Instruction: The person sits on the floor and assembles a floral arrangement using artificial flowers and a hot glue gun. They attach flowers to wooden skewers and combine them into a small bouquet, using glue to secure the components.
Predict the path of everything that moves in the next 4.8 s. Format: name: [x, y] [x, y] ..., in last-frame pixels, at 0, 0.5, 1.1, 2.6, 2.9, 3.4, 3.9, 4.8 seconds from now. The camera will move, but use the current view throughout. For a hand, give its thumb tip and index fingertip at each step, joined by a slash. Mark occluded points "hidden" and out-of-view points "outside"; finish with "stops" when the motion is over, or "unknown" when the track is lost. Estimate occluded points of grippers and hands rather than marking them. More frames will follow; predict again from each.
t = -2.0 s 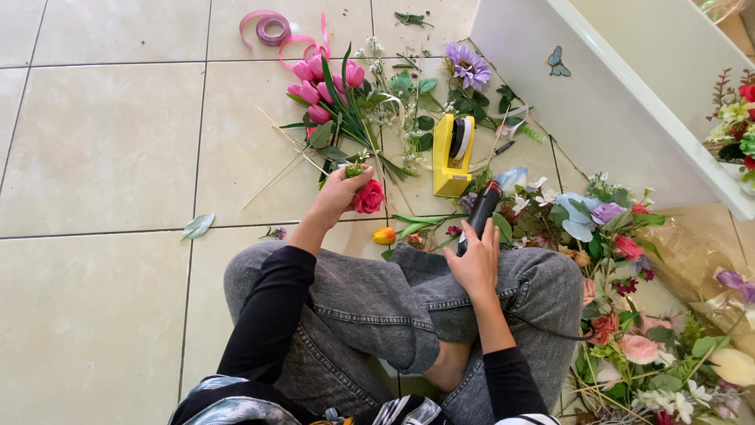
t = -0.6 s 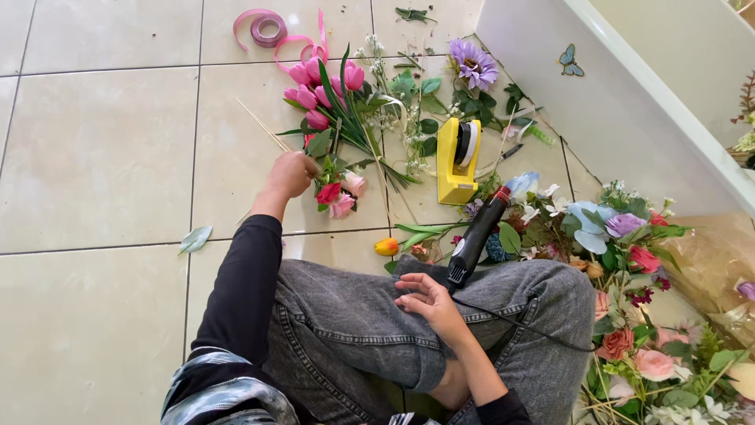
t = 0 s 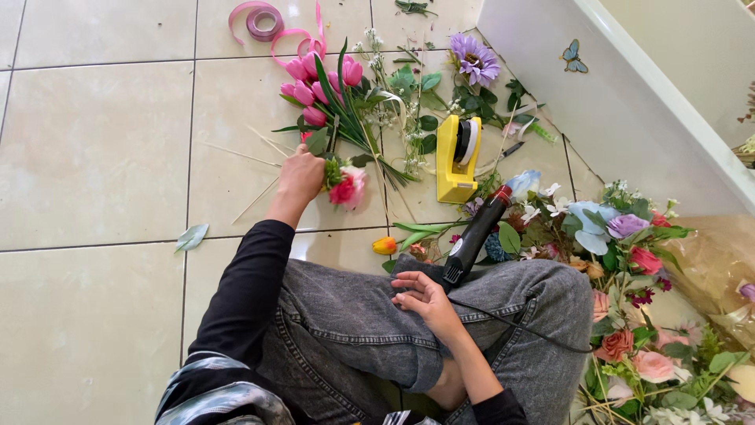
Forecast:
bunch of red and pink roses on skewers: [343, 188] [408, 237] [393, 212] [348, 167] [353, 186] [363, 199] [370, 200] [368, 204]
coral rose with leaves and white sprigs: [645, 260] [645, 260] [645, 260] [645, 260] [645, 260] [645, 260] [645, 260] [661, 264]
left hand: [316, 171]/[317, 175] [390, 239]/[379, 243] [372, 228]/[368, 224] [319, 168]/[318, 167] [325, 181]/[332, 178] [331, 200]/[337, 192] [344, 209]/[342, 186] [344, 217]/[333, 188]
right hand: [398, 298]/[399, 276] [399, 276]/[416, 239] [391, 271]/[400, 240] [399, 269]/[396, 253] [398, 268]/[395, 252] [402, 271]/[401, 252] [632, 326]/[633, 322] [643, 283]/[648, 281]

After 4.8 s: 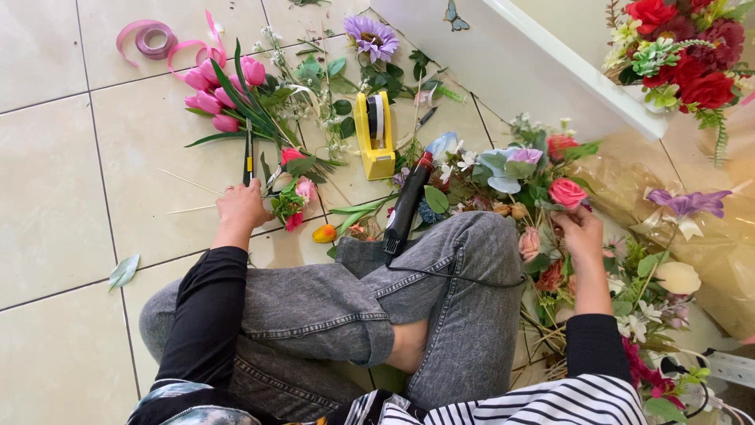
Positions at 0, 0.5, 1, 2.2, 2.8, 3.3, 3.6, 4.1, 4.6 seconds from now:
coral rose with leaves and white sprigs: [567, 192] [729, 182] [646, 160] [395, 201] [381, 196] [400, 200] [403, 200] [397, 203] [377, 207]
red-pink rose with green leaves: [560, 146] [628, 127] [555, 214] stops
left hand: [273, 217]/[256, 191] [264, 209]/[260, 176] [279, 213]/[261, 174] [338, 207]/[348, 198] [340, 212]/[343, 204] [341, 219]/[347, 202] [339, 214]/[343, 211] [339, 218]/[341, 220] [340, 219]/[347, 217]
right hand: [555, 213]/[560, 210] [714, 191]/[723, 181] [663, 205]/[673, 196] [366, 208]/[390, 185] [364, 219]/[387, 198] [375, 200]/[392, 196] [374, 202]/[393, 199] [369, 210]/[385, 204] [366, 237]/[375, 212]

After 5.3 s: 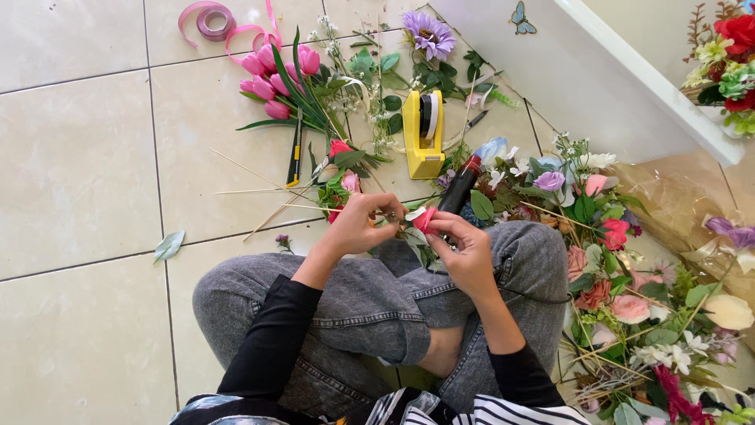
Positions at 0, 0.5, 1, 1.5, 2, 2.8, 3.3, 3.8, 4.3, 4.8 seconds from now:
black heat gun with red nozzle: [454, 201] [454, 201] [454, 201] [454, 201] [454, 201] [454, 201] [454, 201] [448, 202] [476, 298] [461, 331]
coral rose with leaves and white sprigs: [426, 220] [425, 222] [423, 224] [417, 227] [417, 219] [412, 212] [407, 204] [396, 199] [379, 203] [374, 214]
left hand: [399, 228]/[404, 220] [401, 221]/[410, 210] [397, 222]/[405, 211] [396, 221]/[402, 207] [392, 217]/[396, 202] [390, 209]/[391, 194] [382, 207]/[383, 188] [384, 216]/[389, 182] [375, 195]/[373, 194] [392, 204]/[388, 191]
right hand: [421, 236]/[423, 224] [427, 230]/[440, 218] [435, 224]/[430, 215] [408, 239]/[426, 207] [435, 228]/[438, 222] [411, 239]/[413, 225] [451, 216]/[450, 205] [422, 234]/[441, 198] [494, 365]/[479, 295] [471, 398]/[453, 309]

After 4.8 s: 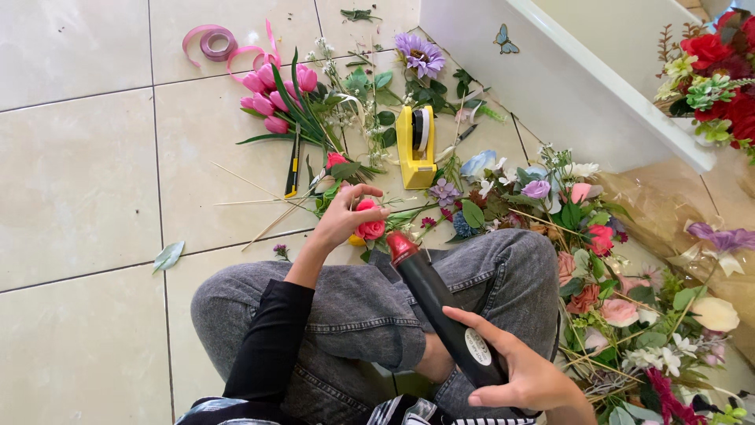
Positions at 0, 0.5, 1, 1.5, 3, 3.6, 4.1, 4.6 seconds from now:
black heat gun with red nozzle: [446, 313] [435, 311] [433, 317] [435, 319] [434, 207] stops
coral rose with leaves and white sprigs: [369, 221] [369, 221] [370, 227] [371, 227] [373, 223] [367, 231] stops
left hand: [386, 210]/[382, 199] [374, 203]/[386, 202] [380, 196]/[385, 205] [378, 195]/[387, 202] [378, 211]/[392, 200] [377, 214]/[392, 202] [381, 203]/[393, 207] [385, 200]/[390, 200]
right hand: [463, 391]/[445, 309] [452, 397]/[433, 312] [449, 397]/[432, 313] [450, 400]/[436, 308] [377, 231]/[379, 221] [371, 258]/[357, 240] [360, 240]/[365, 221] [389, 234]/[393, 226]

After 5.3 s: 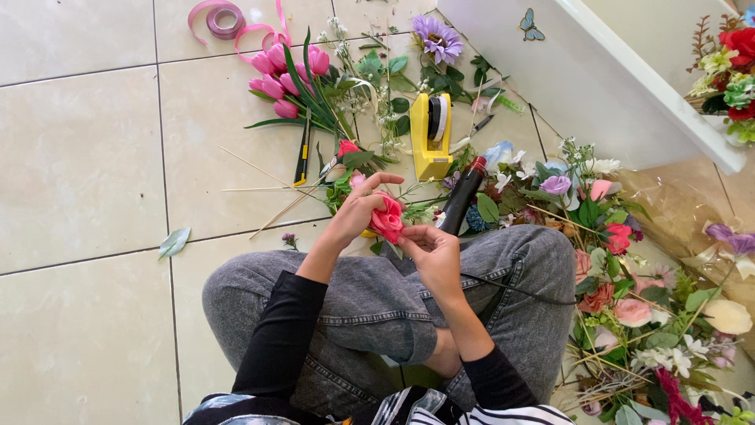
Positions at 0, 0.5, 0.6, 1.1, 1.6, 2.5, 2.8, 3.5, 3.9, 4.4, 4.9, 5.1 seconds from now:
left hand: [383, 209]/[403, 178] [392, 223]/[408, 187] [391, 226]/[409, 188] [380, 211]/[404, 177] [397, 209]/[408, 184] [393, 215]/[405, 177] [392, 212]/[403, 175] [390, 209]/[400, 174] [390, 215]/[411, 180] [397, 210]/[406, 176] [381, 215]/[402, 175] [386, 210]/[402, 175]
right hand: [392, 236]/[398, 230] [395, 233]/[399, 226] [393, 233]/[400, 226] [385, 239]/[394, 233] [394, 227]/[404, 219] [412, 225]/[414, 221] [391, 234]/[396, 228] [386, 249]/[379, 239] [406, 222]/[404, 214] [466, 220]/[465, 208] [422, 232]/[435, 206] [447, 236]/[466, 201]

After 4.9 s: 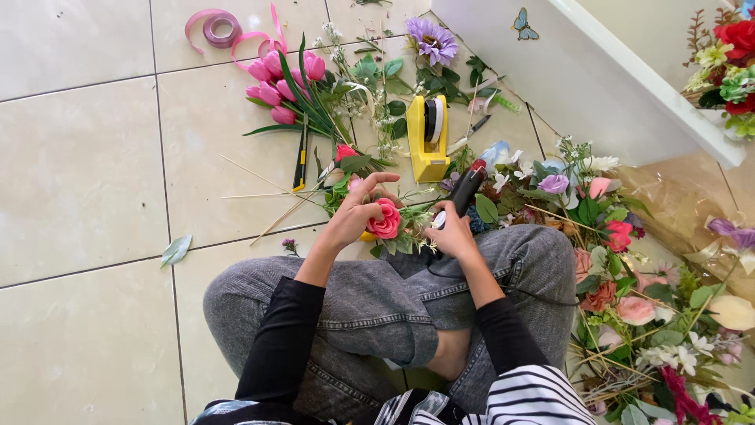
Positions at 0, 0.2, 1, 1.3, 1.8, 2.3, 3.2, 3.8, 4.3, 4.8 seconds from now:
black heat gun with red nozzle: [458, 203] [463, 207] [458, 325] [457, 321] [444, 324] [448, 327] [471, 195] [465, 192] [465, 198] [466, 199]
coral rose with leaves and white sprigs: [383, 218] [384, 216] [384, 220] [383, 219] [385, 218] [385, 221] [318, 168] [336, 177] stops
left hand: [378, 219]/[399, 178] [384, 213]/[399, 178] [386, 184]/[398, 183] [387, 185]/[398, 183] [389, 187]/[399, 185] [386, 184]/[399, 185] [320, 131]/[316, 131] [342, 155]/[328, 156] [330, 149]/[316, 148] [343, 166]/[325, 153]
right hand: [421, 234]/[434, 208] [445, 237]/[464, 202] [486, 408]/[468, 338] [484, 411]/[464, 333] [477, 414]/[452, 336] [480, 418]/[454, 330] [432, 225]/[450, 194] [434, 225]/[445, 194] [456, 242]/[461, 226] [595, 229]/[586, 219]

